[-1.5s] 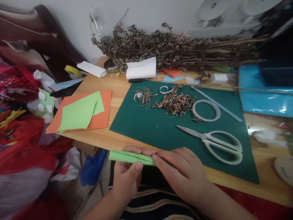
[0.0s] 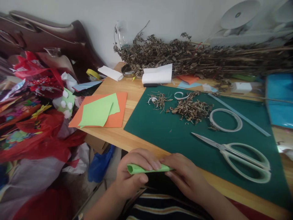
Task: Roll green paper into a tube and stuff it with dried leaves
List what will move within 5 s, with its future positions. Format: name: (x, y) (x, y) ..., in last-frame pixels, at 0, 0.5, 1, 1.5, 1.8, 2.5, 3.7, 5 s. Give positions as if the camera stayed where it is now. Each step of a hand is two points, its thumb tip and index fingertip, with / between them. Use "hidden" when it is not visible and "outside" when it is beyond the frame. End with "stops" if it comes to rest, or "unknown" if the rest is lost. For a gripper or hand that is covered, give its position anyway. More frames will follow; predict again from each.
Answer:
rolled green paper: (150, 169) (143, 173) (155, 160) (154, 156) (160, 164) (164, 173) (163, 177) (163, 162)
left hand: (145, 180)/(151, 170) (155, 179)/(157, 176) (155, 160)/(160, 156) (155, 154)/(158, 152) (163, 156)/(158, 155) (166, 161)/(165, 166) (161, 149)/(166, 159) (159, 149)/(161, 151)
right hand: (167, 172)/(160, 166) (170, 178)/(158, 170) (168, 178)/(164, 174) (162, 180)/(165, 181) (167, 173)/(164, 174) (172, 152)/(179, 164) (173, 153)/(174, 161) (169, 160)/(179, 171)

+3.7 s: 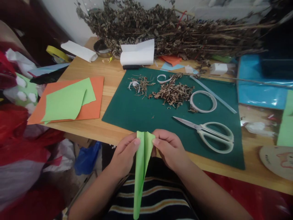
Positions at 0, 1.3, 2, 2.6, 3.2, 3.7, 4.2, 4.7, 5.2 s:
rolled green paper: (141, 168) (142, 151) (135, 134) (145, 135) (153, 129) (153, 129) (156, 135) (164, 172) (163, 181)
left hand: (139, 138)/(146, 148) (138, 138)/(141, 140) (134, 128)/(120, 113) (150, 142)/(153, 128) (151, 133)/(152, 125) (151, 134)/(151, 126) (158, 140)/(152, 135) (171, 162)/(172, 154) (169, 158)/(166, 169)
right hand: (151, 141)/(153, 149) (148, 148)/(158, 158) (137, 163)/(134, 146) (153, 138)/(148, 137) (160, 134)/(157, 127) (159, 133)/(159, 127) (165, 132)/(171, 122) (182, 153)/(183, 158) (182, 161)/(196, 172)

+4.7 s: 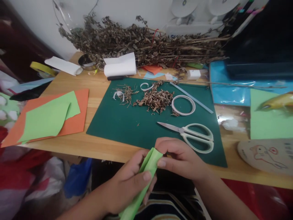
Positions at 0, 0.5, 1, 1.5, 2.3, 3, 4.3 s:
rolled green paper: (142, 183) (141, 194) (138, 205) (141, 198) (139, 186) (144, 191) (155, 171)
left hand: (149, 172)/(154, 162) (147, 168)/(148, 180) (143, 167)/(134, 186) (141, 167)/(135, 186) (148, 164)/(146, 170) (147, 168)/(150, 175) (147, 177)/(155, 183)
right hand: (156, 162)/(160, 166) (158, 169)/(171, 179) (157, 178)/(162, 185) (152, 169)/(163, 178) (154, 165)/(155, 170) (154, 185)/(160, 166) (149, 181)/(159, 168)

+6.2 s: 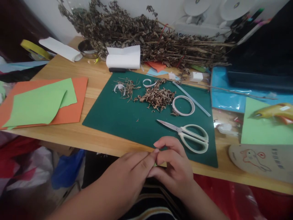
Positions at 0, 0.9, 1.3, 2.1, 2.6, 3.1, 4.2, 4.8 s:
rolled green paper: (155, 165) (117, 162) (132, 166) (133, 168) (133, 163) (135, 166) (114, 164) (108, 172)
left hand: (144, 170)/(161, 155) (139, 163)/(142, 164) (123, 162)/(130, 158) (125, 164)/(131, 161) (125, 161)/(131, 155) (127, 166)/(131, 160) (110, 169)/(109, 161) (102, 187)/(96, 174)
right hand: (148, 163)/(158, 165) (151, 165)/(152, 169) (156, 170)/(155, 176) (149, 173)/(145, 171) (153, 169)/(148, 168) (142, 170)/(136, 165) (140, 162)/(129, 151) (135, 173)/(127, 156)

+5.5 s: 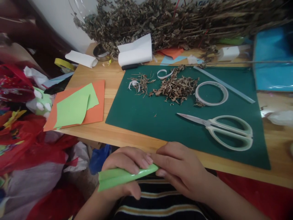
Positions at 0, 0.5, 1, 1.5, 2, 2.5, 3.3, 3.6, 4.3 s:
rolled green paper: (128, 176) (126, 183) (132, 156) (145, 172) (139, 168) (140, 168) (146, 152) (150, 147) (145, 120)
left hand: (140, 201)/(137, 171) (147, 195)/(142, 183) (132, 162)/(135, 144) (147, 171)/(147, 156) (141, 154)/(145, 157) (144, 148)/(149, 150) (141, 141)/(143, 130) (146, 145)/(150, 130) (143, 118)/(137, 120)
right hand: (158, 171)/(145, 158) (159, 180)/(145, 161) (153, 167)/(149, 160) (147, 164)/(154, 169) (148, 157)/(151, 166) (153, 148)/(158, 162) (151, 142)/(156, 153) (155, 135)/(155, 145) (157, 116)/(152, 114)

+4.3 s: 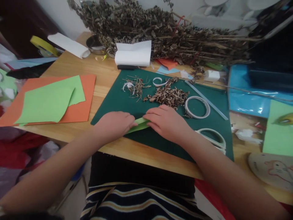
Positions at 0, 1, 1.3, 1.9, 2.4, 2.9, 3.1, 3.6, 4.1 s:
left hand: (135, 123)/(128, 124) (130, 119)/(126, 122) (129, 120)/(126, 124) (132, 122)/(131, 118) (125, 119)/(130, 119) (127, 121)/(131, 121) (129, 121)/(131, 121) (131, 122)/(130, 122) (132, 124)/(131, 125)
right hand: (150, 123)/(145, 120) (147, 123)/(145, 119) (150, 120)/(145, 119) (152, 117)/(149, 116) (153, 118)/(152, 120) (152, 119)/(151, 121) (151, 119)/(151, 121) (151, 120)/(152, 122) (150, 122)/(152, 122)

